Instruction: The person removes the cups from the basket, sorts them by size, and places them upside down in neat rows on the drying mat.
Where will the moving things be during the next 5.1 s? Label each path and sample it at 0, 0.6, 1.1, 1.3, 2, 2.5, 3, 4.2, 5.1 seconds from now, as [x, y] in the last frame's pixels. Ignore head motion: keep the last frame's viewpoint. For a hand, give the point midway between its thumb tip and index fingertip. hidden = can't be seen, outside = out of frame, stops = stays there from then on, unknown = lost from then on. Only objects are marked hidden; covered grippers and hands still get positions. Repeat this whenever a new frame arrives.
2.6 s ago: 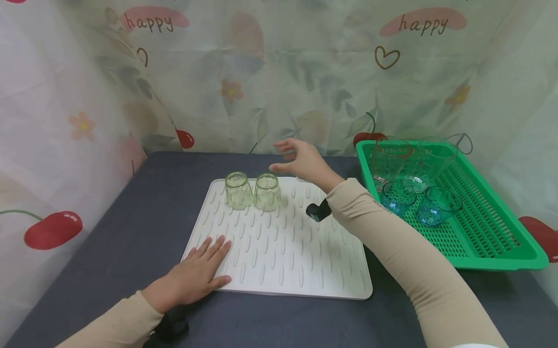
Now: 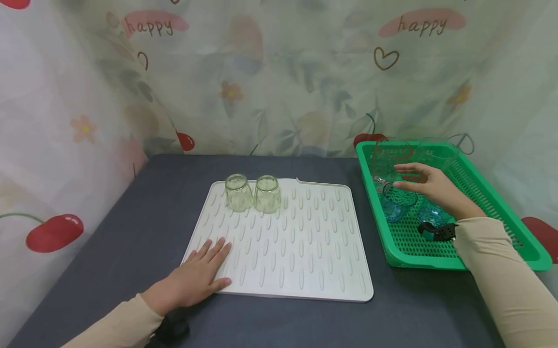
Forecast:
blue glass cup: [397, 202] [397, 202] [394, 202] [394, 203] [399, 188] [405, 164] [374, 176] [303, 262] [302, 260]
right hand: [391, 174] [387, 186] [386, 195] [386, 195] [396, 177] [405, 152] [376, 172] [300, 257] [305, 256]

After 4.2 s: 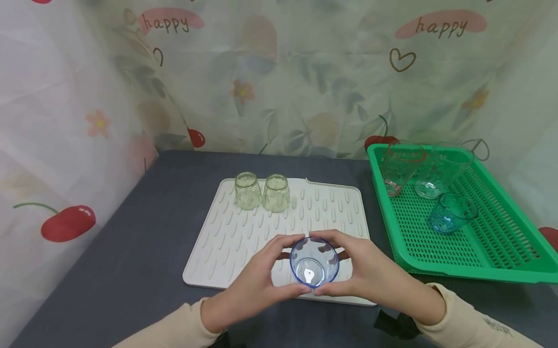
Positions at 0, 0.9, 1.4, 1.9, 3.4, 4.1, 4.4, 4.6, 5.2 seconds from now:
blue glass cup: [314, 263] [313, 260] [313, 257] [311, 256] [331, 206] [320, 185] [317, 187] [316, 188] [311, 191]
left hand: [308, 259] [306, 255] [306, 252] [303, 250] [238, 218] [238, 243] [239, 248] [240, 250] unknown
right hand: [310, 258] [314, 257] [313, 260] [312, 260] [339, 194] [321, 175] [315, 178] [313, 180] [308, 182]

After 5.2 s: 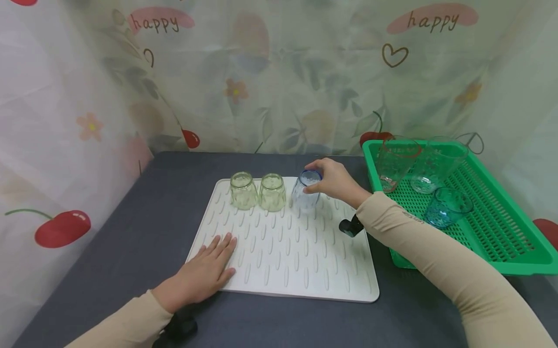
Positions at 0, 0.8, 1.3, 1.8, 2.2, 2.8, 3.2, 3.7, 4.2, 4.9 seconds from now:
right hand: [304, 180] [300, 187] [299, 186] [299, 187] [299, 187] [300, 182] [309, 165] [360, 138] [434, 142] [444, 170]

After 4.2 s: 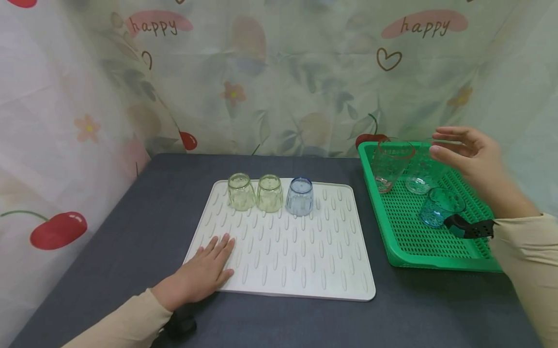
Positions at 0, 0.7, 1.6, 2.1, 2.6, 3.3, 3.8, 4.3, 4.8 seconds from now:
blue glass cup: [441, 208] [441, 208] [441, 208] [439, 206] [435, 194] [404, 177] [349, 207] [312, 244] [304, 252]
right hand: [427, 143] [437, 171] [427, 196] [428, 194] [429, 183] [403, 170] [344, 202] [307, 238] [298, 248]

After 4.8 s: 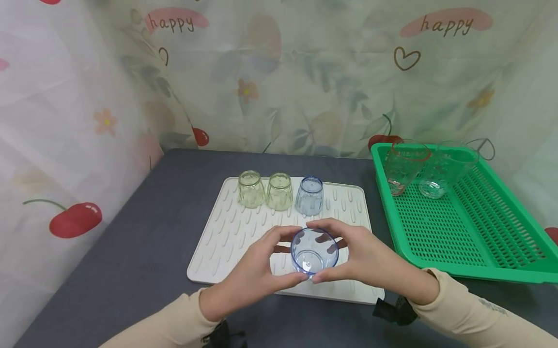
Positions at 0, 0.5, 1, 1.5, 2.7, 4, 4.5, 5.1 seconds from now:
blue glass cup: [314, 252] [312, 255] [310, 251] [312, 252] [325, 242] [348, 189] [346, 191] [344, 193]
left hand: [305, 250] [305, 252] [302, 247] [304, 247] [300, 247] [243, 240] [241, 247] unknown
right hand: [307, 247] [306, 251] [312, 246] [312, 258] [344, 231] [350, 177] [345, 179] [343, 182]

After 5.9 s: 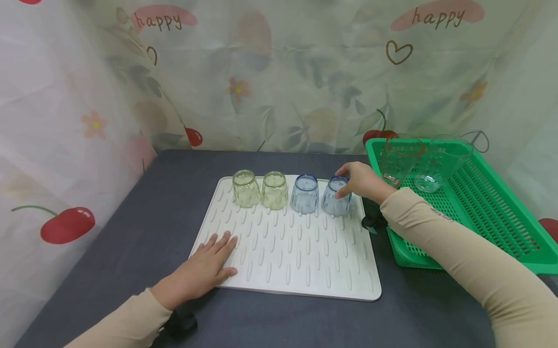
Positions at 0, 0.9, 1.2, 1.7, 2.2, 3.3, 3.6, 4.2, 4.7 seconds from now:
right hand: [333, 185] [334, 187] [334, 186] [334, 186] [333, 185] [379, 126] [403, 120] [403, 140] [401, 143]

